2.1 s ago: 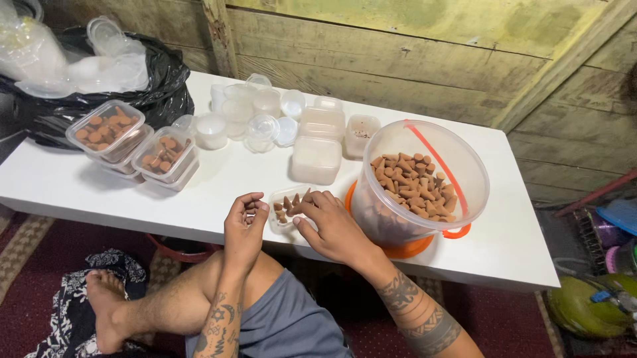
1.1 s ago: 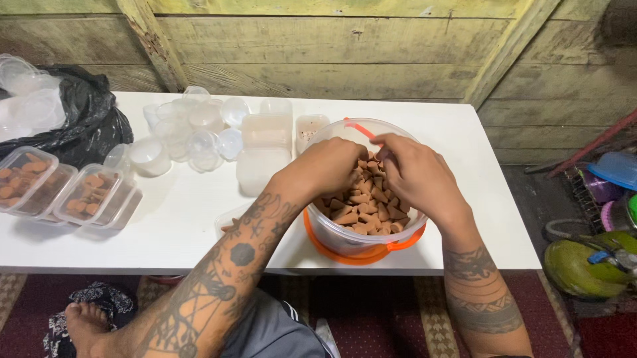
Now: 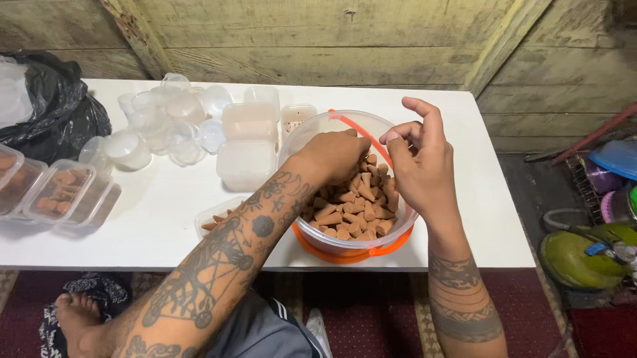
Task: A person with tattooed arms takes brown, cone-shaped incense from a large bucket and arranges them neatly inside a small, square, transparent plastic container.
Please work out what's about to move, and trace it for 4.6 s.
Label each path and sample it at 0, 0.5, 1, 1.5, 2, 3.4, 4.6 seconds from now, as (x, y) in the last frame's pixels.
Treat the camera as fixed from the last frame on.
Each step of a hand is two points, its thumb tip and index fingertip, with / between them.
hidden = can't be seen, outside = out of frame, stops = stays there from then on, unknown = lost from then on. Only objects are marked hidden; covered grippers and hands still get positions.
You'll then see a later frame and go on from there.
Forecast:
brown incense cone: hidden hidden hidden (362, 155) (233, 214) (217, 239) (226, 229)
left hand: (354, 164)/(360, 158) (365, 168)/(370, 162) (384, 172)/(379, 163) (356, 156)/(351, 149) (232, 221)/(229, 202) (178, 236)/(185, 226) (198, 232)/(195, 224)
right hand: (397, 139)/(406, 104) (396, 140)/(405, 106) (410, 139)/(422, 116) (404, 137)/(402, 124) (249, 244)/(242, 215) (219, 242)/(228, 239) (226, 245)/(229, 235)

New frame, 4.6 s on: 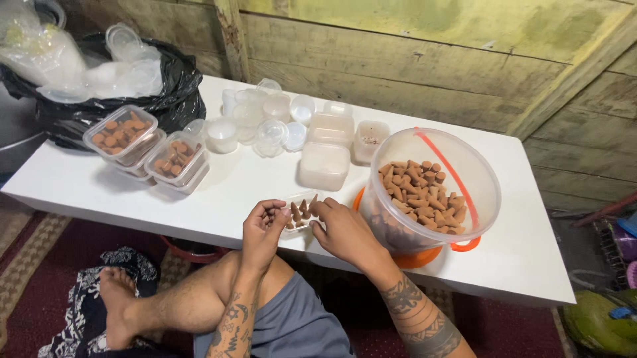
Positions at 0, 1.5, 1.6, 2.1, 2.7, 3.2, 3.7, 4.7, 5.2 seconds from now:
left hand: (288, 210)/(284, 204) (416, 176)/(418, 174) (416, 178)/(416, 176) (413, 178)/(413, 174) (392, 176)/(392, 174) (385, 183)/(387, 178) (386, 185)/(396, 175) (390, 175)/(391, 173) (380, 186)/(383, 173)
right hand: (314, 223)/(314, 216) (463, 170)/(460, 150) (461, 170)/(458, 152) (457, 171)/(453, 157) (458, 169)/(453, 159) (457, 170)/(453, 161) (462, 170)/(456, 159) (459, 172)/(454, 161) (464, 178)/(464, 166)

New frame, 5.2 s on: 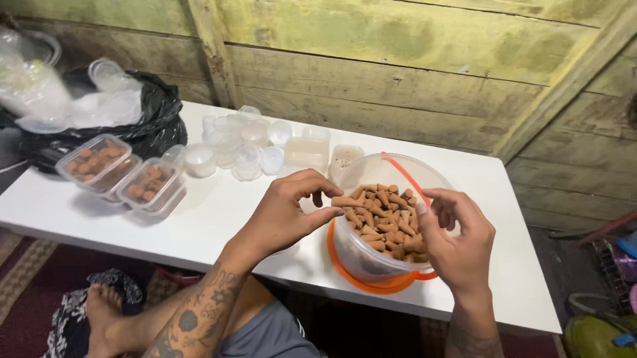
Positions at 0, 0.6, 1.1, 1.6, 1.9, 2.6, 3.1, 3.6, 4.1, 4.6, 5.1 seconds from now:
brown incense cone: (345, 202) (276, 233) (276, 235) (281, 244) (279, 246) (274, 248) (276, 246) (276, 246) hidden hidden hidden
left hand: (338, 212)/(340, 199) (271, 243)/(271, 232) (275, 259)/(267, 219) (272, 256)/(258, 218) (271, 257)/(257, 219) (270, 255)/(258, 218) (260, 256)/(253, 219) (270, 244)/(265, 244) (287, 249)/(277, 248) (308, 242)/(308, 222) (340, 234)/(339, 220)
right hand: (424, 204)/(424, 192) (282, 233)/(284, 227) (276, 236)/(279, 235) (281, 240)/(286, 239) (280, 240)/(285, 241) (280, 240)/(286, 241) (299, 233)/(300, 220) (301, 235)/(302, 224) (300, 236)/(301, 225) (303, 237)/(302, 226) (328, 262)/(330, 270)

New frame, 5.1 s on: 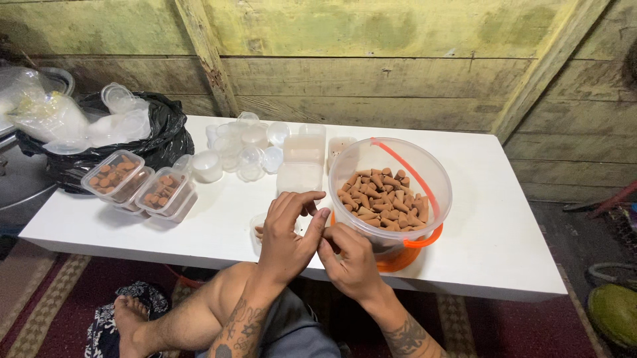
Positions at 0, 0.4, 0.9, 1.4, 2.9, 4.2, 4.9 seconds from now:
left hand: (326, 210)/(324, 198) (335, 195)/(334, 179) (374, 175)/(381, 156) (370, 179)/(374, 160) (365, 184)/(365, 184) (367, 183)/(368, 173) (367, 182)/(372, 171)
right hand: (321, 239)/(324, 247) (369, 209)/(362, 206) (393, 160)/(391, 156) (407, 187)/(397, 183) (402, 189)/(397, 179) (398, 181)/(389, 169) (381, 196)/(393, 197)

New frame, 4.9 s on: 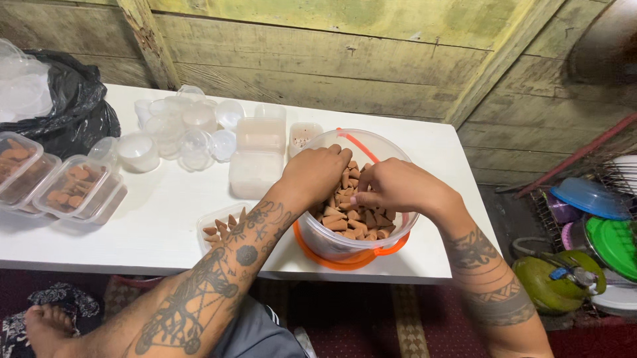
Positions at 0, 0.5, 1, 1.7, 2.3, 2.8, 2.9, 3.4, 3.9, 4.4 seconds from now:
brown incense cone: hidden hidden hidden hidden hidden hidden hidden hidden (335, 196) (245, 241)
left hand: (333, 178)/(339, 165) (333, 171)/(342, 159) (329, 159)/(348, 139) (328, 154)/(345, 129) (328, 154)/(345, 130) (328, 156)/(346, 132) (328, 157)/(345, 132) (329, 158)/(347, 133) (307, 140)/(314, 112) (193, 224)/(190, 214)
right hand: (351, 197)/(363, 196) (366, 208)/(361, 190) (351, 208)/(345, 196) (311, 217)/(331, 216) (318, 213)/(331, 216) (316, 216)/(327, 215) (314, 216)/(327, 217) (314, 219)/(329, 215) (345, 200)/(339, 191) (263, 242)/(264, 240)

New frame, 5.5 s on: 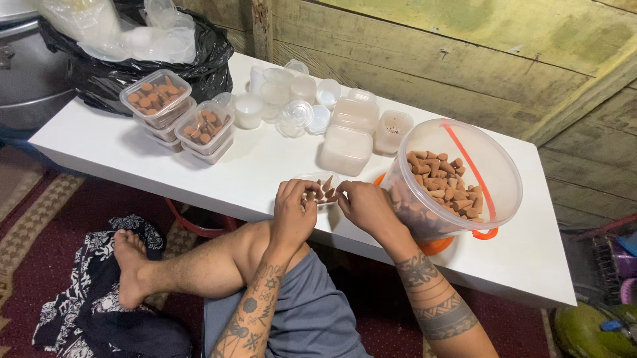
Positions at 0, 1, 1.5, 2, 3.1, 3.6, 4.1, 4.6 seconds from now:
small square clear plastic container: (318, 192) (313, 189) (315, 191) (313, 191) (304, 179) (298, 173) (310, 183) (310, 183)
left hand: (309, 203)/(319, 191) (299, 198)/(295, 182) (290, 200)/(280, 175) (292, 199)/(282, 175) (298, 205)/(291, 184) (294, 201)/(286, 177) (287, 208)/(278, 183) (367, 176)/(367, 156)
right hand: (341, 196)/(341, 195) (333, 194)/(337, 184) (341, 195)/(341, 183) (342, 194)/(342, 183) (331, 197)/(333, 186) (326, 199)/(330, 185) (337, 197)/(341, 185) (469, 223)/(472, 212)

